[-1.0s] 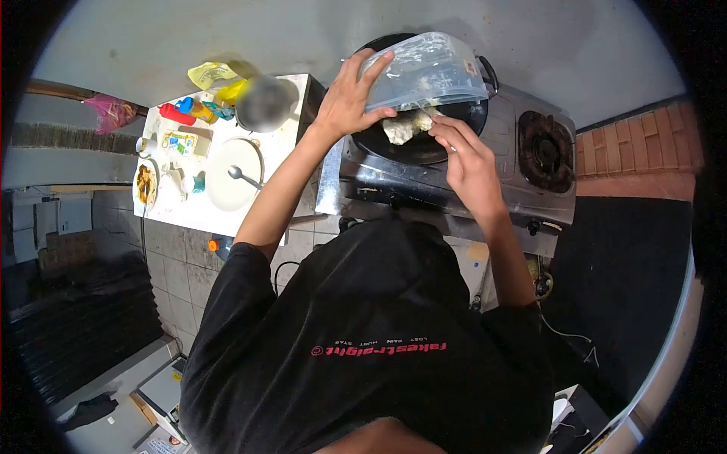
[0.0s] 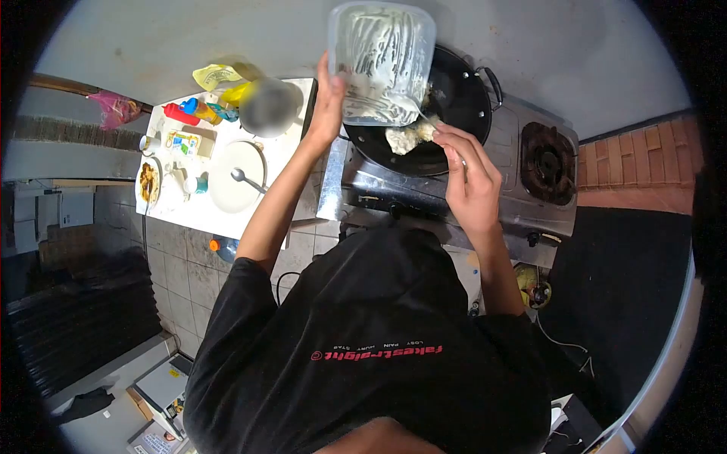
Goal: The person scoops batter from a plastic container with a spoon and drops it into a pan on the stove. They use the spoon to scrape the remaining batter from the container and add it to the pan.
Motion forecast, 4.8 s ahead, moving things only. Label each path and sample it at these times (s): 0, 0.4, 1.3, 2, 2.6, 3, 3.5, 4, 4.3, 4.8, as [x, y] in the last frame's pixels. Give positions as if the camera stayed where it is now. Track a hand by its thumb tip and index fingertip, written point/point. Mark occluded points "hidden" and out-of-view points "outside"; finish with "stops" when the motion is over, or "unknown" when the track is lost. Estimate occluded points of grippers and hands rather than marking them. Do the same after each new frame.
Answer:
clear plastic batter container: [381, 64] [368, 64] [414, 73] [435, 82] [428, 82] [425, 77] [425, 76] [415, 68] [411, 65] [403, 64]
metal spoon: [428, 119] [427, 111] [431, 117] [445, 130] [444, 127] [432, 129] [447, 134] [451, 136] [439, 140] [433, 142]
left hand: [340, 79]/[332, 50] [313, 73]/[336, 55] [388, 92]/[363, 51] [413, 111]/[387, 57] [406, 113]/[380, 60] [396, 105]/[369, 55] [397, 103]/[368, 54] [396, 100]/[359, 49] [396, 100]/[353, 47] [385, 101]/[339, 48]
right hand: [449, 149]/[441, 137] [449, 139]/[441, 128] [447, 130]/[437, 121] [467, 147]/[455, 138] [466, 146]/[453, 137] [449, 154]/[441, 148] [470, 158]/[460, 152] [465, 159]/[456, 149] [456, 161]/[445, 153] [448, 165]/[437, 157]

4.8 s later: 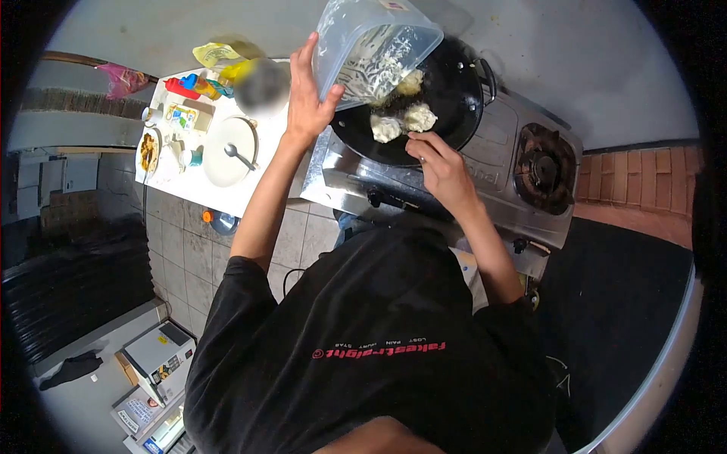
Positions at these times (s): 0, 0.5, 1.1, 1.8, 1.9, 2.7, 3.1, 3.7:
clear plastic batter container: [375, 50] [371, 50] [364, 52] [305, 69] [286, 78] [354, 228] [413, 263] [565, 192]
metal spoon: [407, 133] [405, 134] [403, 137] [452, 107] [466, 99] [362, 254] [427, 275] [573, 205]
left hand: [351, 88]/[310, 34] [346, 90]/[304, 34] [340, 92]/[298, 37] [285, 108]/[247, 73] [255, 119]/[233, 105] [311, 240]/[322, 219] [376, 258]/[385, 236] [478, 219]/[476, 209]
right hand: [421, 158]/[409, 149] [423, 163]/[410, 152] [421, 161]/[407, 152] [512, 125]/[493, 122] [535, 123]/[518, 123] [397, 254]/[395, 246] [453, 281]/[455, 255] [591, 208]/[584, 194]

